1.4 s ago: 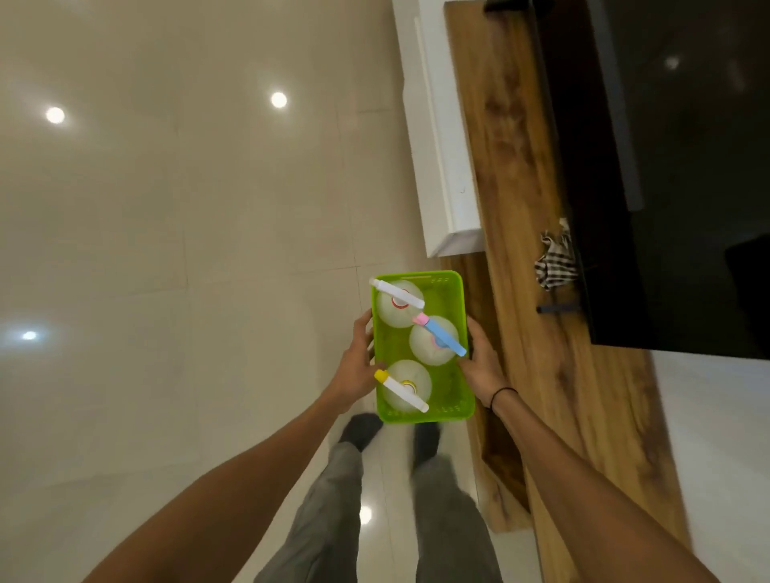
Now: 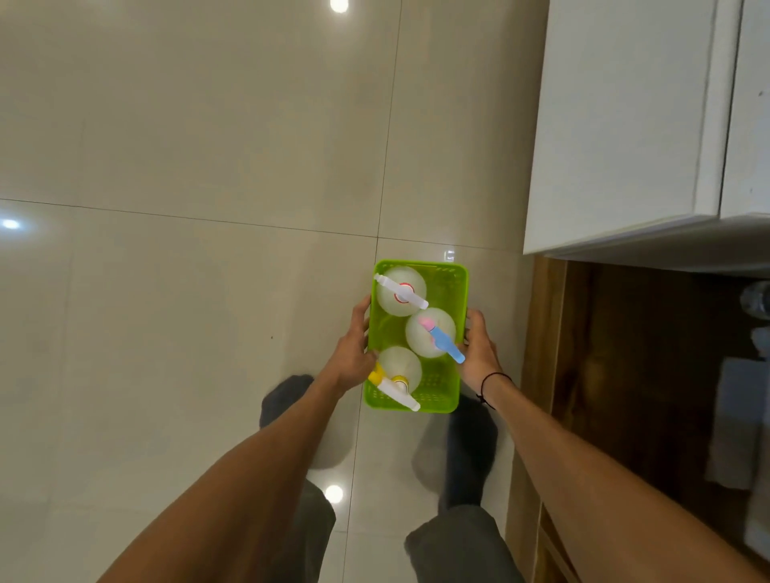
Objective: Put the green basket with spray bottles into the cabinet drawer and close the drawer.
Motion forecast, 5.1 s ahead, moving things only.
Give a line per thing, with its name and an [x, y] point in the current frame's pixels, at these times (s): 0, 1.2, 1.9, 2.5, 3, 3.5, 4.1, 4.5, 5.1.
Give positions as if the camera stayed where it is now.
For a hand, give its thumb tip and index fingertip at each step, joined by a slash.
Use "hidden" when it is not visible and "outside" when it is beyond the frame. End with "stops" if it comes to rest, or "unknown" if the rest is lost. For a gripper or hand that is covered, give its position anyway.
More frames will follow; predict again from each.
green basket with spray bottles: [416, 337] [412, 341] [412, 341] [412, 341] [412, 341] [412, 341] [413, 337] [419, 352] [492, 383]
white cabinet drawer: [632, 114] outside outside outside outside [468, 17] stops
left hand: [374, 356]/[372, 303] [470, 205]/[485, 199] [473, 152]/[438, 128] [311, 133]/[302, 114] [235, 130]/[260, 168] [327, 295]/[332, 301] [372, 330]/[368, 309] [369, 339]/[363, 315] [280, 268]/[292, 228]
right hand: [454, 339]/[451, 324] [599, 283]/[625, 226] [454, 253]/[444, 205] [321, 163]/[296, 194] [274, 166]/[258, 201] [437, 271]/[434, 265] [450, 307]/[453, 310] [465, 307]/[463, 313] [661, 175]/[572, 228]

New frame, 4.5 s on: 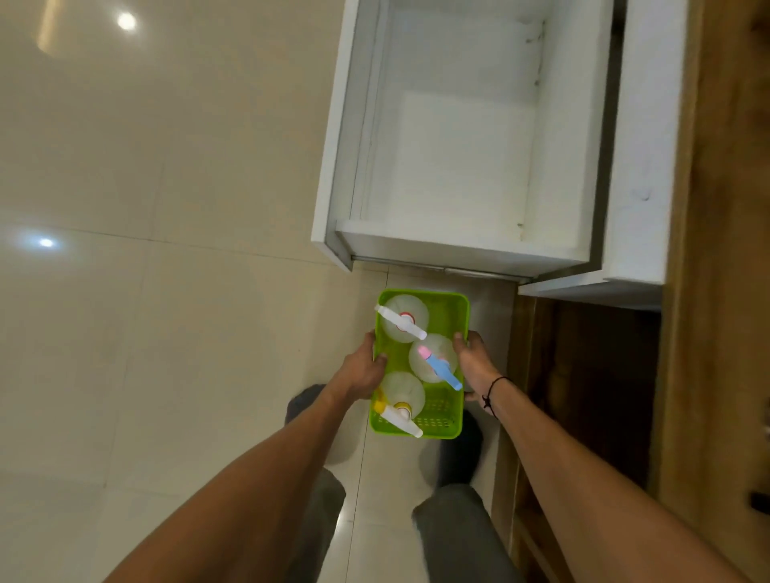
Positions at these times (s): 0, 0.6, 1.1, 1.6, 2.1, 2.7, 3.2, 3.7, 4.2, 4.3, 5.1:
green basket with spray bottles: [420, 363] [449, 353] [562, 105] outside [468, 42] [463, 67] outside stops
white cabinet drawer: [463, 126] [463, 126] [463, 126] [463, 126] [463, 126] [463, 126] [463, 126] [476, 119] [516, 102] [525, 96] [582, 40]
left hand: [383, 352]/[378, 334] [367, 307]/[361, 285] [426, 99]/[410, 108] outside/[417, 10] [420, 49]/[414, 57] [417, 81]/[410, 89] outside outside/[364, 23] outside/[454, 25] outside/[473, 29] [573, 8]/[564, 84]
right hand: [456, 331]/[455, 336] [526, 271]/[501, 287] [614, 46]/[581, 116] outside/[540, 34] [511, 32]/[504, 78] [504, 58]/[496, 103] outside [346, 107]/[386, 135] [453, 115]/[456, 109] [476, 112]/[474, 100] [534, 133]/[557, 57]

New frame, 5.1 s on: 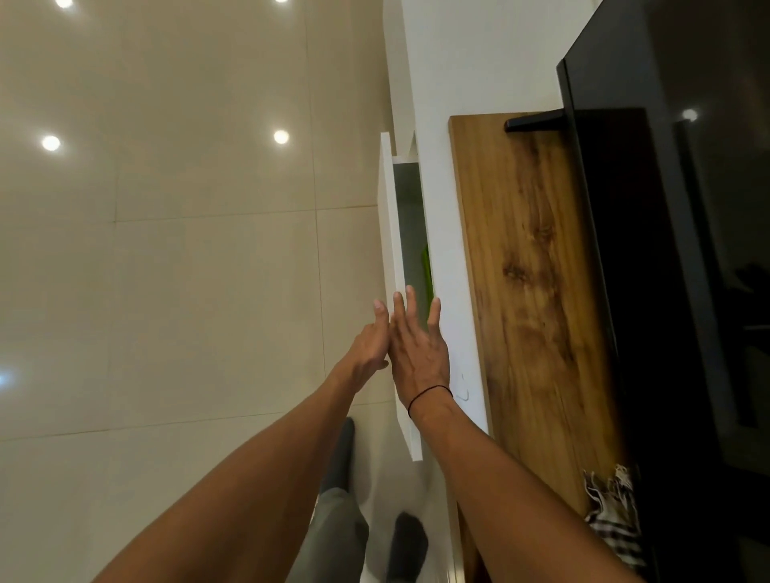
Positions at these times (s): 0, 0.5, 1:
white cabinet drawer: [407, 282] [421, 290] [431, 321]
left hand: [382, 300]/[400, 317] [409, 319]/[434, 330] [430, 406]/[423, 412]
right hand: [388, 355]/[390, 304] [412, 373]/[416, 323] [445, 445]/[447, 404]

